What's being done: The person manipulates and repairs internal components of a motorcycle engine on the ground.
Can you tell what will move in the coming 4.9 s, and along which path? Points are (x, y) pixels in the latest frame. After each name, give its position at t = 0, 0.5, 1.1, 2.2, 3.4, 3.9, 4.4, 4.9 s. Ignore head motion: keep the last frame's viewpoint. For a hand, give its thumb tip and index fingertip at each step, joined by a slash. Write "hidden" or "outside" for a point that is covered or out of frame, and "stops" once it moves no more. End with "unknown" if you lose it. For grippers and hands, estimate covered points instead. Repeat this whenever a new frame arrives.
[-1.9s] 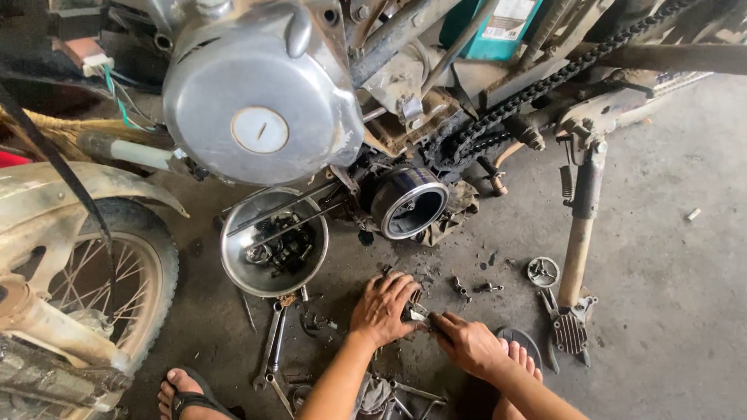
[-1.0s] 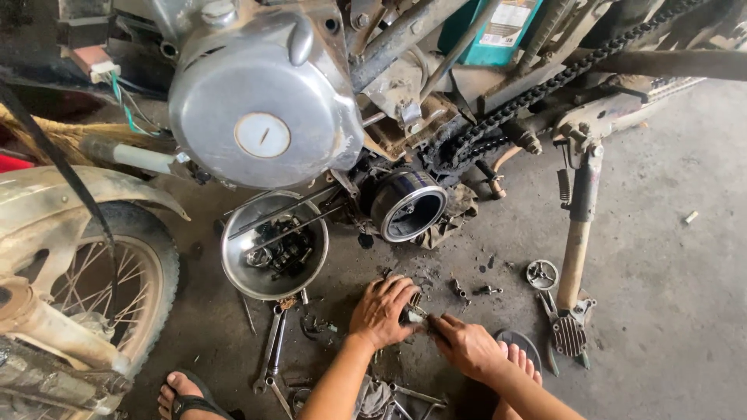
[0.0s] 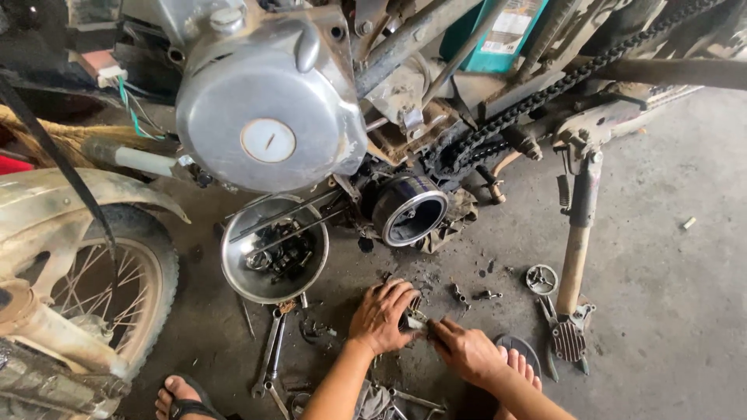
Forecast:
small scraper knife: (430, 327) (461, 312) (430, 314) (429, 331) (430, 334) (436, 312) (434, 315) (464, 299)
left hand: (424, 333)/(414, 289) (417, 319)/(411, 277) (415, 286)/(407, 282) (415, 284)/(408, 278) (415, 282)/(407, 278) (416, 284)/(408, 278) (416, 284)/(408, 277) (405, 284)/(387, 269)
right hand: (432, 342)/(430, 322) (457, 319)/(458, 319) (428, 320)/(439, 320) (431, 332)/(438, 326) (431, 335)/(439, 329) (434, 325)/(439, 318) (435, 326)/(438, 320) (464, 299)/(470, 297)

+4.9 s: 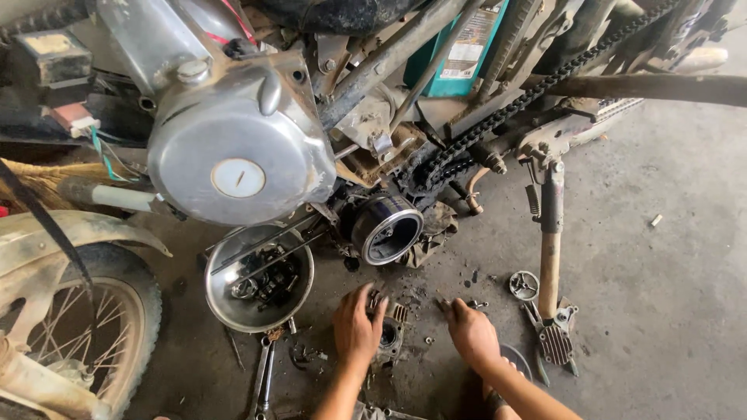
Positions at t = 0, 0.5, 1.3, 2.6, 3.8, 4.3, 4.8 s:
finned metal engine cylinder block: (388, 330) (400, 323) (402, 327) (400, 321) stops
small scraper knife: (447, 310) (452, 325) (415, 347) (418, 338) (417, 328) (417, 331) (412, 340)
left hand: (387, 301)/(369, 287) (401, 361)/(387, 291) (417, 358)/(407, 299) (418, 340)/(403, 298) (418, 333)/(401, 294) (418, 337)/(399, 295) (416, 346)/(398, 296)
right hand: (447, 310)/(453, 308) (445, 338)/(450, 321) (432, 372)/(416, 347) (430, 357)/(413, 335) (429, 348)/(413, 323) (426, 348)/(409, 329) (418, 356)/(402, 343)

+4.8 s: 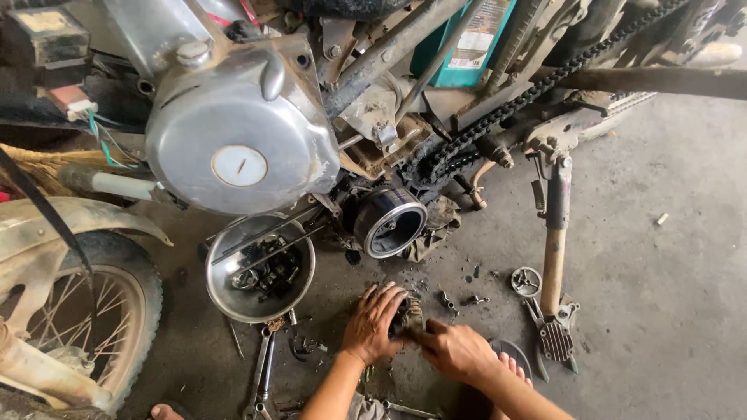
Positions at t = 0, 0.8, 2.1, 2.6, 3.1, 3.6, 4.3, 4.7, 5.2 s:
small scraper knife: (416, 334) (421, 313) (422, 329) (422, 331) (422, 333) (420, 324) (419, 315) (419, 317) (445, 289)
left hand: (419, 340)/(402, 289) (420, 325)/(403, 287) (426, 339)/(403, 289) (426, 343)/(403, 290) (427, 341)/(402, 288) (415, 330)/(398, 283) (420, 319)/(397, 291) (420, 317)/(395, 289) (422, 313)/(391, 279)
right hand: (421, 350)/(405, 337) (427, 336)/(415, 311) (435, 348)/(412, 329) (433, 355)/(416, 333) (433, 354)/(418, 336) (431, 345)/(414, 325) (426, 340)/(417, 314) (427, 341)/(417, 311) (448, 307)/(445, 283)

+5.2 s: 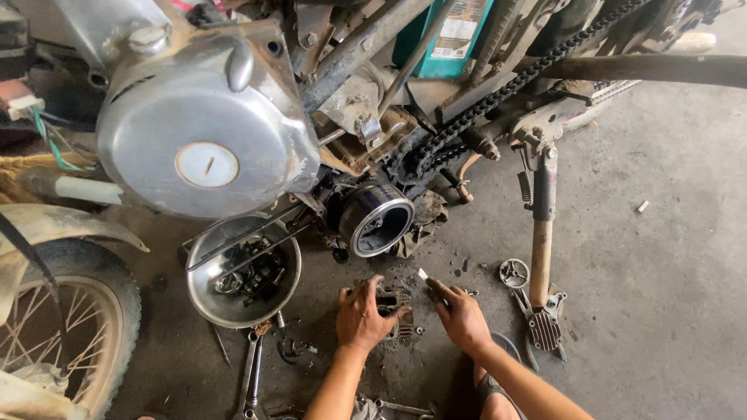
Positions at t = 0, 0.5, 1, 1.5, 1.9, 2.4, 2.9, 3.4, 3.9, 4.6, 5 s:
small scraper knife: (433, 286) (413, 322) (439, 293) (427, 327) (415, 306) (412, 307) (410, 311) (417, 317) (412, 315) (411, 301) (411, 302)
left hand: (410, 311)/(378, 277) (416, 336)/(374, 283) (422, 338)/(366, 287) (396, 365)/(373, 277) (400, 359)/(376, 272) (405, 352)/(377, 272) stops
right hand: (436, 303)/(432, 280) (428, 341)/(412, 317) (446, 318)/(438, 294) (440, 340)/(426, 320) (417, 316)/(421, 306) (415, 317)/(420, 312) (413, 319)/(419, 311) (417, 319)/(424, 313) (414, 321)/(421, 314) (413, 314)/(422, 310) (413, 311)/(422, 307)

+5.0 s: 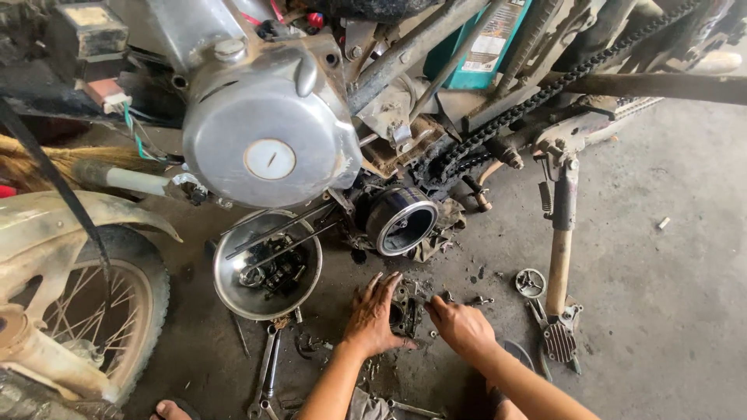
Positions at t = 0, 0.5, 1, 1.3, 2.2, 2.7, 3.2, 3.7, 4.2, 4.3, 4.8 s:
small scraper knife: (426, 304) (432, 319) (432, 321) (432, 317) (429, 336) (432, 332) (428, 334) (421, 345) (420, 345) (419, 347) (427, 324)
right hand: (429, 313)/(437, 310) (433, 322)/(441, 319) (433, 324)/(441, 320) (434, 322)/(440, 316) (432, 335)/(438, 331) (433, 339)/(440, 333) (429, 340)/(436, 336) (428, 351)/(432, 343) (424, 354)/(429, 349) (425, 355)/(430, 349) (438, 322)/(443, 317)

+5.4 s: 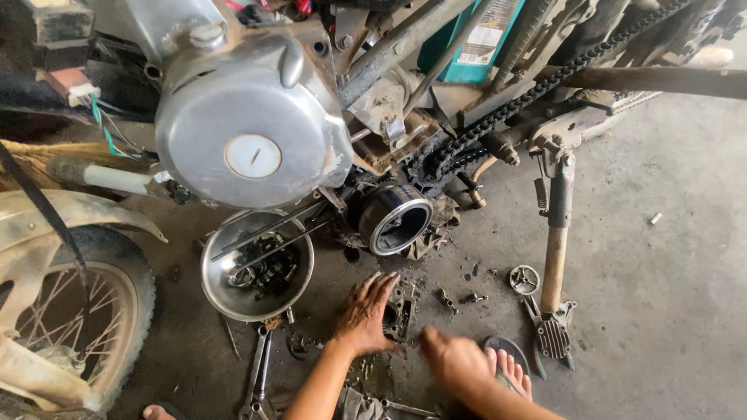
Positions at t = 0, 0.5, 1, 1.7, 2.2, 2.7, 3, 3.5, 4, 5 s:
small scraper knife: (418, 341) (440, 298) (454, 302) (419, 350) (417, 340) (409, 328) (413, 334) (411, 330) (411, 324) (410, 318)
left hand: (404, 360)/(392, 274) (405, 361)/(392, 272) (412, 367)/(391, 276) (406, 360)/(404, 291) (413, 349)/(406, 295) (417, 343)/(404, 297) (417, 346)/(404, 296) (416, 343)/(403, 298) (415, 338)/(403, 298) (410, 324)/(380, 268)
right hand: (425, 343)/(430, 338) (434, 302)/(444, 305) (456, 305)/(464, 304) (427, 367)/(423, 344) (430, 355)/(413, 336) (434, 344)/(413, 329) (432, 348)/(413, 333) (433, 347)/(413, 330) (430, 341)/(410, 325) (419, 333)/(403, 317)

